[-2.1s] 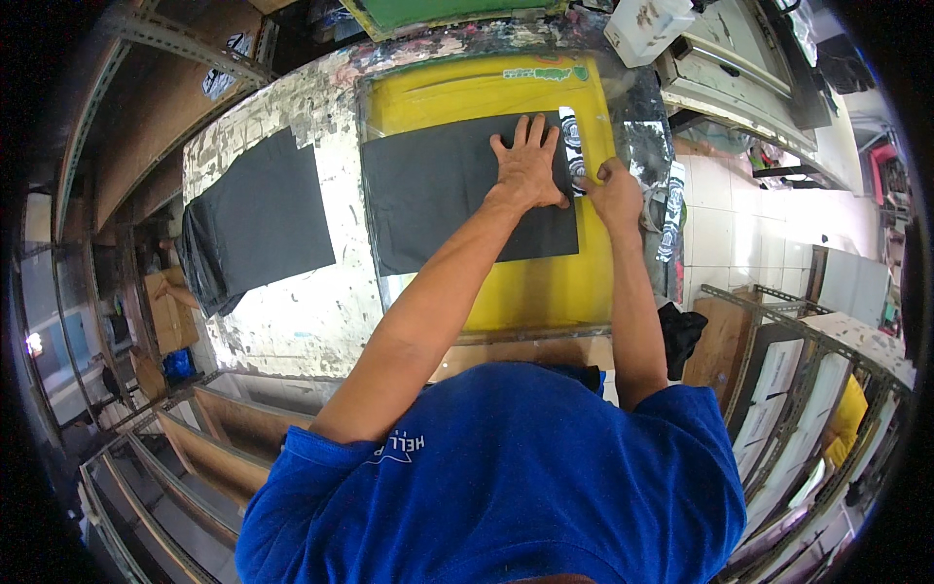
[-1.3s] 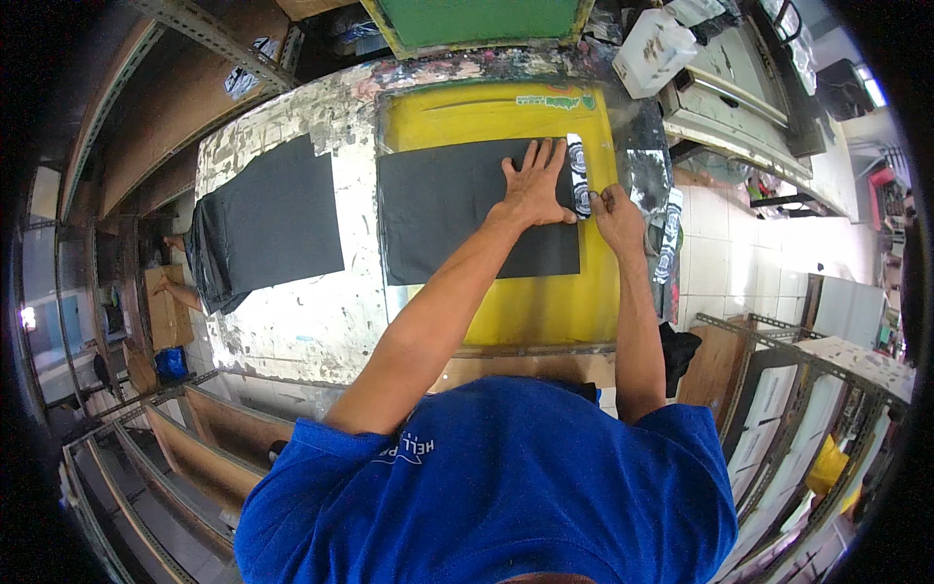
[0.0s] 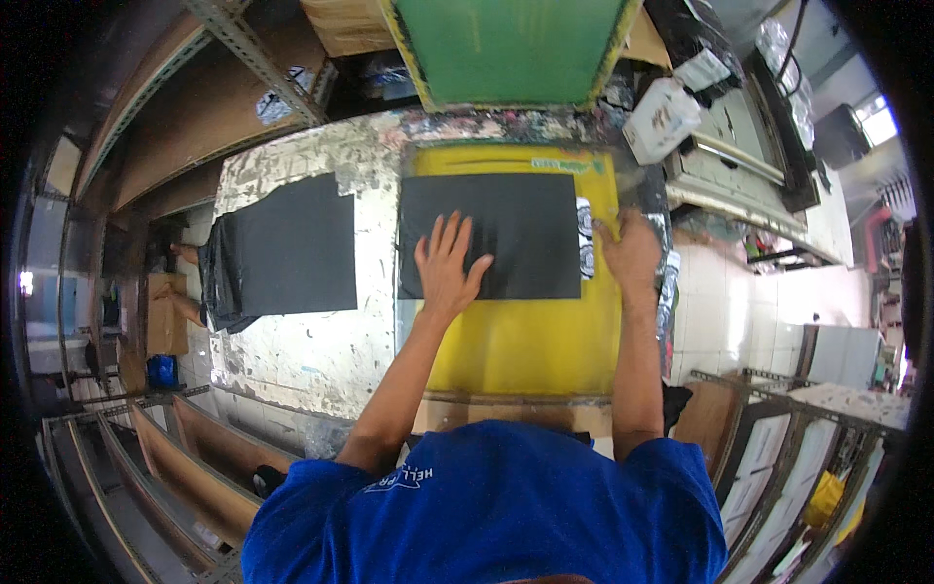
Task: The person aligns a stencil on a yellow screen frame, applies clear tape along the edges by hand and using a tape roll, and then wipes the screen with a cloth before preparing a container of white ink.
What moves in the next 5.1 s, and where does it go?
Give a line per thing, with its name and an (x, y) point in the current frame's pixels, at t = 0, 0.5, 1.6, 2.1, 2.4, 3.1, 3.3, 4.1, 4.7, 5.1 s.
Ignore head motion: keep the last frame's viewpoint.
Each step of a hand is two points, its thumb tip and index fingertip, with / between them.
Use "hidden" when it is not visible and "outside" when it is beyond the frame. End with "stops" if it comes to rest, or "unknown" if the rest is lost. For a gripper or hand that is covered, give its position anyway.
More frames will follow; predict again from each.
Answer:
green mesh screen frame: (508, 47) (512, 9) (517, 221) stops
left hand: (489, 256)/(466, 221) (405, 303)/(386, 281) (416, 286)/(408, 261) (416, 292)/(407, 266) (416, 292)/(405, 266) (419, 300)/(407, 271) stops
right hand: (599, 223)/(623, 210) outside (554, 341)/(564, 318) (555, 342)/(566, 319) (555, 343)/(565, 317) (562, 341)/(570, 319) stops

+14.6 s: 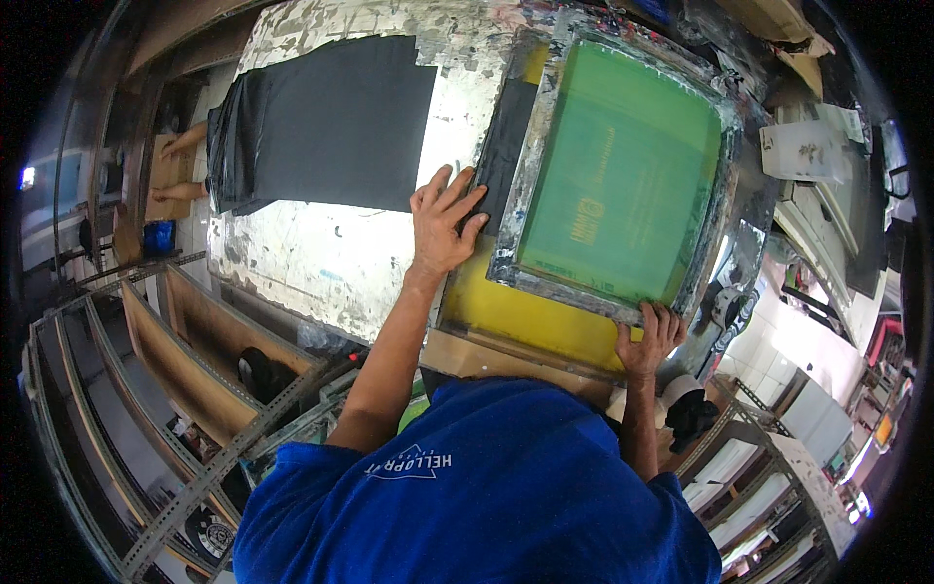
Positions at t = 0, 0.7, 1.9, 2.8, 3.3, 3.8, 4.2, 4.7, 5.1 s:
green mesh screen frame: (622, 174) (618, 186) (632, 180) (686, 92) (716, 33) (705, 24) stops
left hand: (482, 216)/(483, 190) (498, 209)/(492, 182) (468, 194)/(472, 167) (446, 210)/(432, 183) (527, 192)/(518, 164) (645, 223)/(661, 189) (659, 230)/(675, 204) stops
right hand: (625, 323)/(645, 302) (631, 306)/(660, 291) (624, 318)/(651, 301) unknown

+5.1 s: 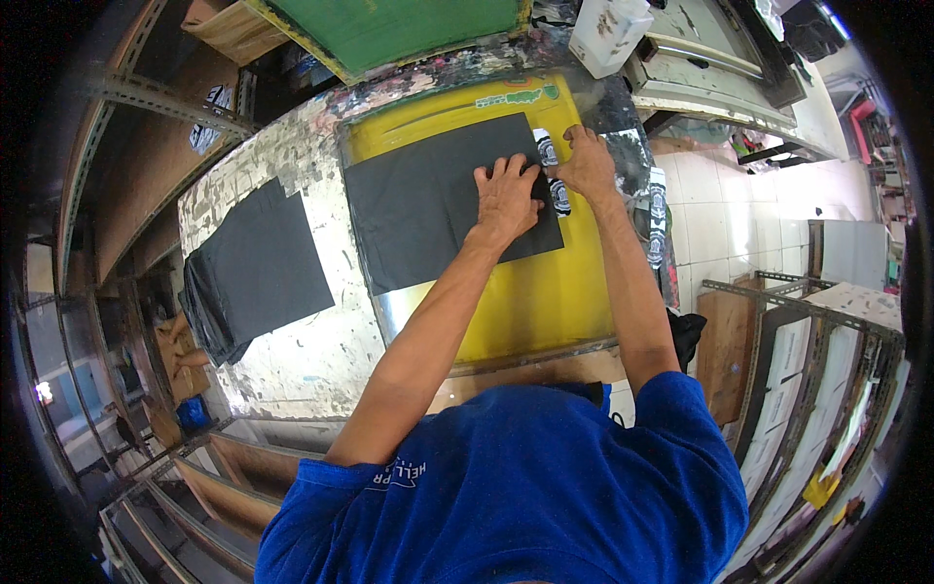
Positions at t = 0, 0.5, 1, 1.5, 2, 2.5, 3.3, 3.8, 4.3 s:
right hand: (550, 171)/(569, 137) (551, 171)/(569, 137) (552, 171)/(569, 136) (551, 171)/(569, 137) (546, 136)/(548, 122) (548, 136)/(549, 128) (558, 135)/(563, 126) (546, 133)/(549, 126) (546, 134)/(549, 127)

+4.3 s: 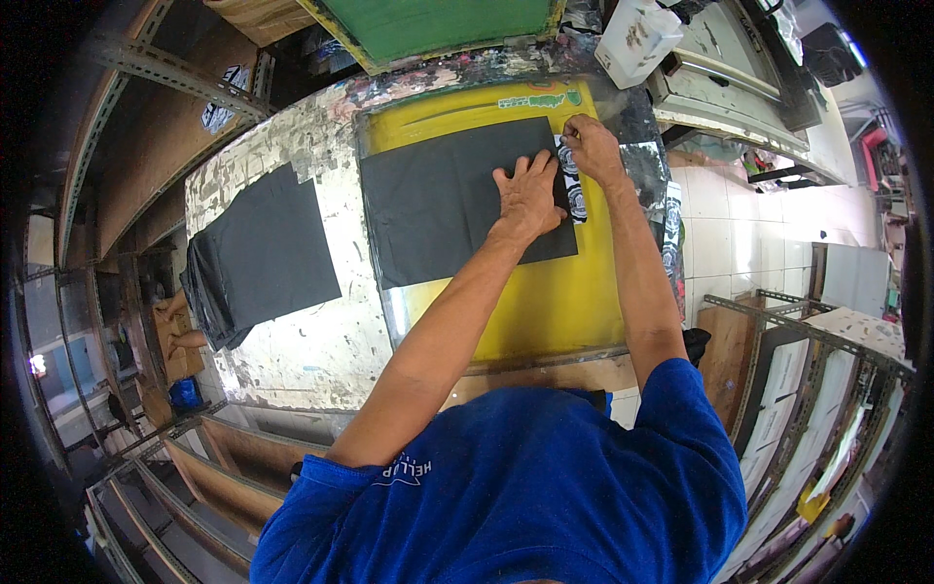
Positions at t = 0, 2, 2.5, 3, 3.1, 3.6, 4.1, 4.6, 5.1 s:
black-and-white patterned sticker strip: (673, 225) (673, 225) (673, 225) (673, 225) (673, 225) (675, 234) (566, 291) (482, 283) (481, 282)
right hand: (565, 140)/(569, 132) (562, 143)/(575, 126) (568, 167)/(588, 140) (585, 213)/(607, 184) (612, 204)/(636, 180) (678, 202)/(677, 190) (604, 263)/(603, 251) (530, 275)/(530, 270) (531, 273)/(534, 273)

